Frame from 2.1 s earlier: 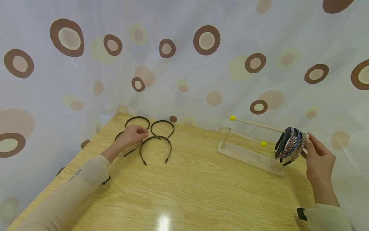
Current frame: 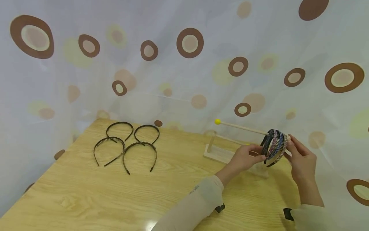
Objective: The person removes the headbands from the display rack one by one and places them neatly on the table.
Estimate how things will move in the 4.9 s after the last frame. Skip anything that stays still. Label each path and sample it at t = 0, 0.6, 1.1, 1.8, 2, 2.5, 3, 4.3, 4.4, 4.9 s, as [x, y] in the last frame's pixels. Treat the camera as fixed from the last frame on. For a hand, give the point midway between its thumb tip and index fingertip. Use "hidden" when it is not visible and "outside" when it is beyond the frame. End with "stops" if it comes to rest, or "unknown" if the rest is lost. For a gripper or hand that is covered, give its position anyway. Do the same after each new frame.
black toothed headband: [268, 142] [267, 142] [265, 138] [259, 122] [257, 119] [235, 111] [211, 99] [172, 136] stops
left hand: [266, 152] [266, 153] [262, 147] [255, 134] [252, 131] [231, 120] [205, 107] [168, 130] stops

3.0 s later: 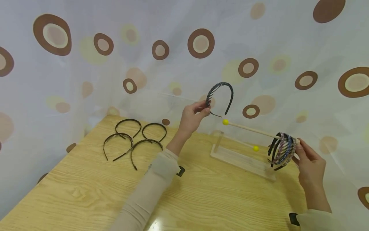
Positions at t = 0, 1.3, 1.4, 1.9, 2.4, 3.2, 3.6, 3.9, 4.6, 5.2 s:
black toothed headband: [220, 99] [179, 135] stops
pink beaded headband: [281, 148] [281, 148] [281, 148] [281, 148] [281, 148] [281, 148] [281, 148] [281, 148] [281, 148] [273, 146]
left hand: [213, 106] [175, 129] [174, 130] [174, 131] [187, 127] [246, 149] [271, 153] [280, 152] [282, 156] [277, 153]

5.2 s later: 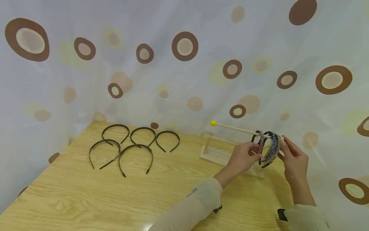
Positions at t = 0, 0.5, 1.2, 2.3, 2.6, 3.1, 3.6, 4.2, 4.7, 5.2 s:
pink beaded headband: [259, 144] [256, 134] [252, 117] [210, 124] [193, 138] [173, 153] [165, 156] [168, 162] stops
left hand: [263, 150] [255, 142] [247, 125] [201, 129] [182, 135] [167, 145] [158, 148] [160, 152] [169, 143] [205, 139]

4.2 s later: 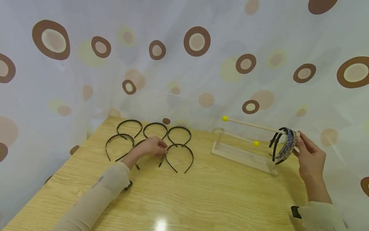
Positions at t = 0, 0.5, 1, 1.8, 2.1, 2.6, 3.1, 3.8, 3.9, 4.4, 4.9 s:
blue beaded headband: [287, 142] [287, 142] [287, 142] [287, 143] [286, 142] [278, 141] [270, 137] [263, 121] [261, 118] [249, 108] [233, 103]
wooden display rack with yellow knobs: [253, 145] [253, 145] [253, 145] [253, 145] [253, 145] [253, 145] [253, 145] [253, 145] [253, 145] [254, 145] [265, 149]
left hand: [172, 147] [181, 138] [217, 134] [281, 148] [284, 151] [280, 148] [270, 143] [260, 129] [258, 127] [245, 115] [227, 106]
right hand: [299, 134] [298, 134] [299, 135] [298, 136] [298, 135] [297, 135] [297, 135] [297, 136] [297, 136] [300, 136] [314, 138]

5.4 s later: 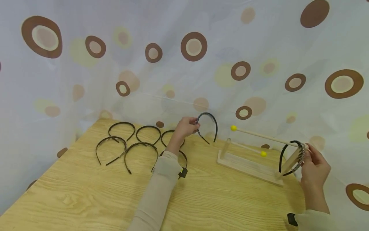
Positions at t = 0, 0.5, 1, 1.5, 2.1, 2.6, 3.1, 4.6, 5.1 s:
blue beaded headband: [206, 126] [202, 143] [200, 146] stops
silver beaded headband: [293, 157] [293, 157] [293, 157] [293, 157] [293, 157] [293, 157] [310, 152] [307, 133] [273, 109]
left hand: [203, 121] [197, 136] [193, 135] [204, 122] [247, 129] [282, 157] [297, 159] [277, 133] [247, 113]

